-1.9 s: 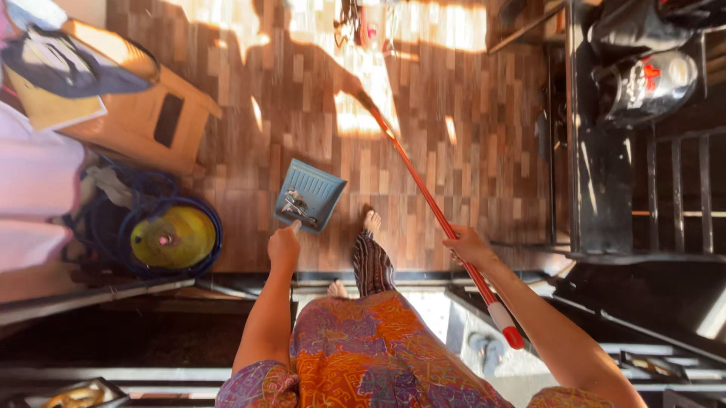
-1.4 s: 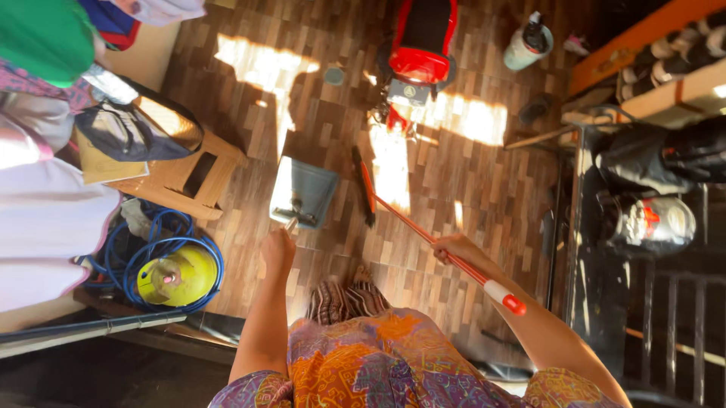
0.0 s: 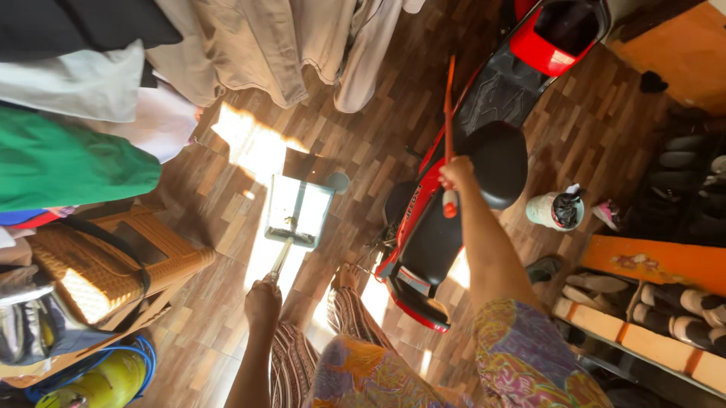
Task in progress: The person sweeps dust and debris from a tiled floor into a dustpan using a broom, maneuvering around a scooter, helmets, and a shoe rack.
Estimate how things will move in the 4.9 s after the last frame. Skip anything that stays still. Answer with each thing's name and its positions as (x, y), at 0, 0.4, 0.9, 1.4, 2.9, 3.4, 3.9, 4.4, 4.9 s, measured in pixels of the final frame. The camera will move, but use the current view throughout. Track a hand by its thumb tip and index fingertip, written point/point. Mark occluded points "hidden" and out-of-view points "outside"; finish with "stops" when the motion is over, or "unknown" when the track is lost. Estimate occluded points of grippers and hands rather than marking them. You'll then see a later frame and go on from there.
red long-handled broom: (449, 130) (395, 200) (405, 146) (366, 168) (256, 210) (276, 165) (311, 220) (314, 234) (323, 245)
blue long-handled dustpan: (297, 212) (291, 222) (273, 219) (263, 237) (238, 273) (261, 279) stops
left hand: (275, 285)/(271, 279) (273, 283)/(269, 282) (261, 291)/(253, 295) (252, 304)/(250, 304) (256, 343)/(255, 345) (274, 341)/(272, 340) (269, 325)/(273, 323) (267, 314)/(272, 316) (268, 320)/(272, 320)
right hand: (438, 171)/(439, 168) (445, 239)/(438, 228) (409, 194)/(412, 190) (420, 200)/(414, 196) (308, 230)/(305, 217) (330, 193)/(318, 175) (397, 236)/(374, 215) (378, 258)/(360, 238) (392, 289)/(376, 262)

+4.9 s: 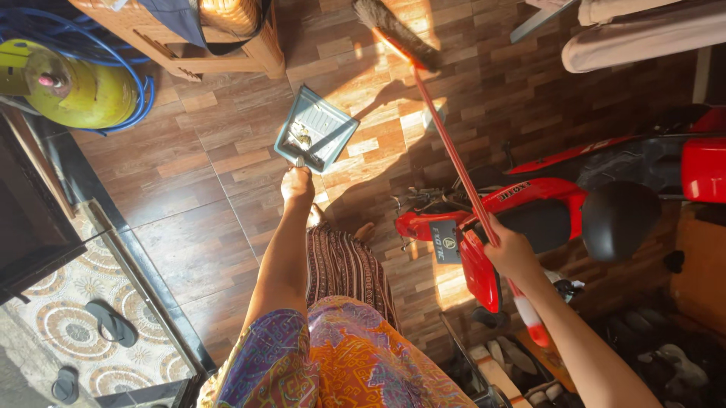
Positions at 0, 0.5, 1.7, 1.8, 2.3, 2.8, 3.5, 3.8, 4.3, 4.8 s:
red long-handled broom: (454, 156) (439, 183) (371, 111) (382, 121) (405, 133) (414, 131) (371, 159) (377, 181) (266, 147) (236, 102)
blue long-handled dustpan: (314, 131) (312, 131) (279, 156) (279, 156) (279, 156) (279, 156) (279, 156) (279, 156) (268, 157) (219, 152)
orange plastic stool with bag and envelope: (204, 34) (204, 34) (204, 34) (209, 10) (233, 10) outside outside stops
left hand: (304, 174)/(306, 178) (295, 188)/(297, 188) (111, 5)/outside outside outside outside (299, 78)/(269, 49) (288, 183)/(264, 158) (271, 223)/(267, 216) (211, 218)/(213, 213)
right hand: (487, 244)/(491, 211) (506, 274)/(501, 239) (366, 99)/(364, 95) (370, 98)/(366, 97) (402, 111)/(392, 114) (410, 113)/(403, 116) (379, 160)/(374, 155) (385, 225)/(382, 211) (282, 177)/(279, 164) (297, 161)/(285, 137)

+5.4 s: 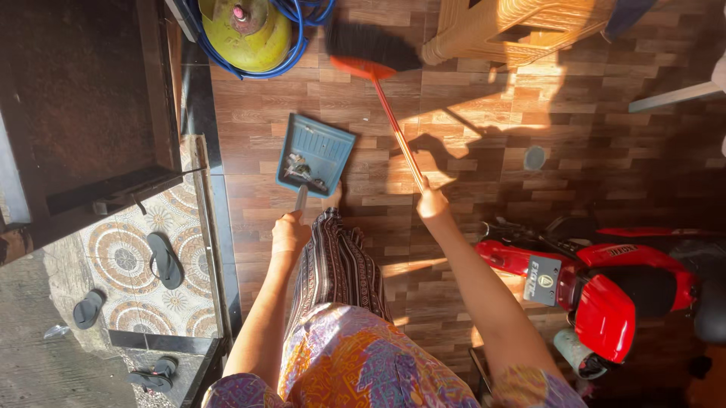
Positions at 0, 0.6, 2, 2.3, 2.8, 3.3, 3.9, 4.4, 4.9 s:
red long-handled broom: (394, 125) (364, 163) (427, 181) (358, 238) (467, 261) (379, 322) (357, 339) (388, 254) (297, 318)
blue long-handled dustpan: (314, 156) (285, 202) (255, 210) (278, 196) (273, 212) (278, 243) (277, 244) (231, 299) (150, 368)
left hand: (302, 224)/(300, 208) (266, 268)/(263, 252) (230, 281)/(233, 268) (253, 255)/(251, 249) (227, 282)/(234, 269) (249, 304)/(251, 294) (252, 303)/(251, 299) outside/(181, 391) outside
right hand: (428, 195)/(428, 176) (396, 225)/(392, 214) (441, 254)/(444, 242) (406, 309)/(406, 289) (489, 326)/(494, 306) (417, 362)/(414, 342) (370, 377)/(373, 350) (381, 299)/(386, 292) (366, 362)/(361, 345)

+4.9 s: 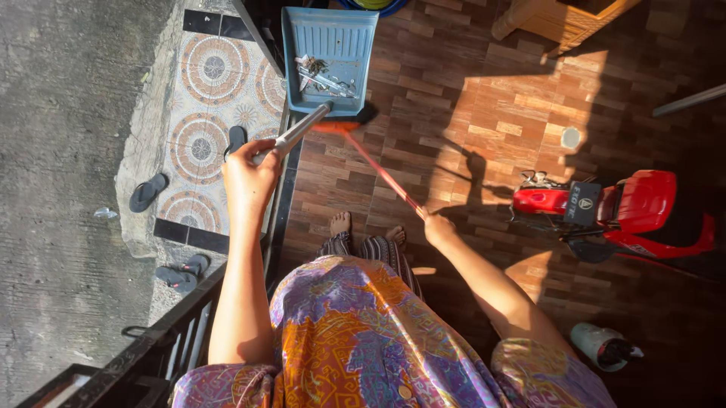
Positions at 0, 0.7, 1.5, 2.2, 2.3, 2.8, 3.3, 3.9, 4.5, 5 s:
red long-handled broom: (377, 168) (383, 168) (402, 261) (352, 255) (352, 261) (356, 266) (365, 226) (391, 214) (431, 231) (441, 230)
blue long-handled dustpan: (328, 65) (372, 148) (336, 234) (264, 308) (289, 269) (304, 273) (306, 239) (336, 215) (377, 218) (391, 207)
black and orange metal folding gate: (147, 357) (147, 357) (147, 357) (147, 357) (147, 357) outside (42, 396) (78, 344) (91, 255) (233, 270)
left hand: (273, 151)/(272, 142) (328, 235)/(324, 225) (342, 252)/(331, 250) (303, 318)/(261, 323) (216, 389)/outside outside (159, 357)/outside (187, 222)/(66, 262) (199, 74)/(186, 61) (311, 112)/(288, 75)
right hand: (430, 217)/(425, 209) (422, 195)/(424, 194) (448, 236)/(437, 242) (325, 226)/(321, 211) (322, 230)/(319, 211) (325, 231)/(313, 212) (322, 187)/(313, 168) (376, 174)/(370, 151) (426, 196)/(428, 177) (448, 200)/(448, 181)

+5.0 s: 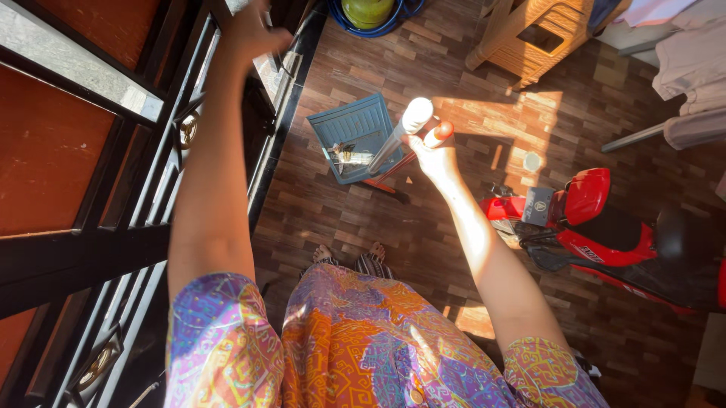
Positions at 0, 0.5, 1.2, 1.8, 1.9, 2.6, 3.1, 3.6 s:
red long-handled broom: (399, 165) (411, 164) (460, 214) (392, 111) (376, 123) (341, 206) (368, 208) (318, 247)
blue long-handled dustpan: (356, 139) (347, 146) (365, 172) (335, 222) (327, 236) (330, 301) (323, 328) (296, 325)
left hand: (293, 48)/(277, 16) (411, 142)/(404, 113) (374, 198)/(376, 180) (348, 272)/(346, 264) (345, 286)/(344, 278) (357, 338)/(355, 332) (356, 365)/(354, 360) (339, 370)/(333, 367)
right hand: (406, 136)/(406, 116) (412, 135)/(404, 125) (497, 218)/(497, 217) (396, 143)/(400, 145) (387, 159)/(392, 160) (394, 227)/(387, 219) (431, 226)/(439, 226) (352, 255)/(352, 258)

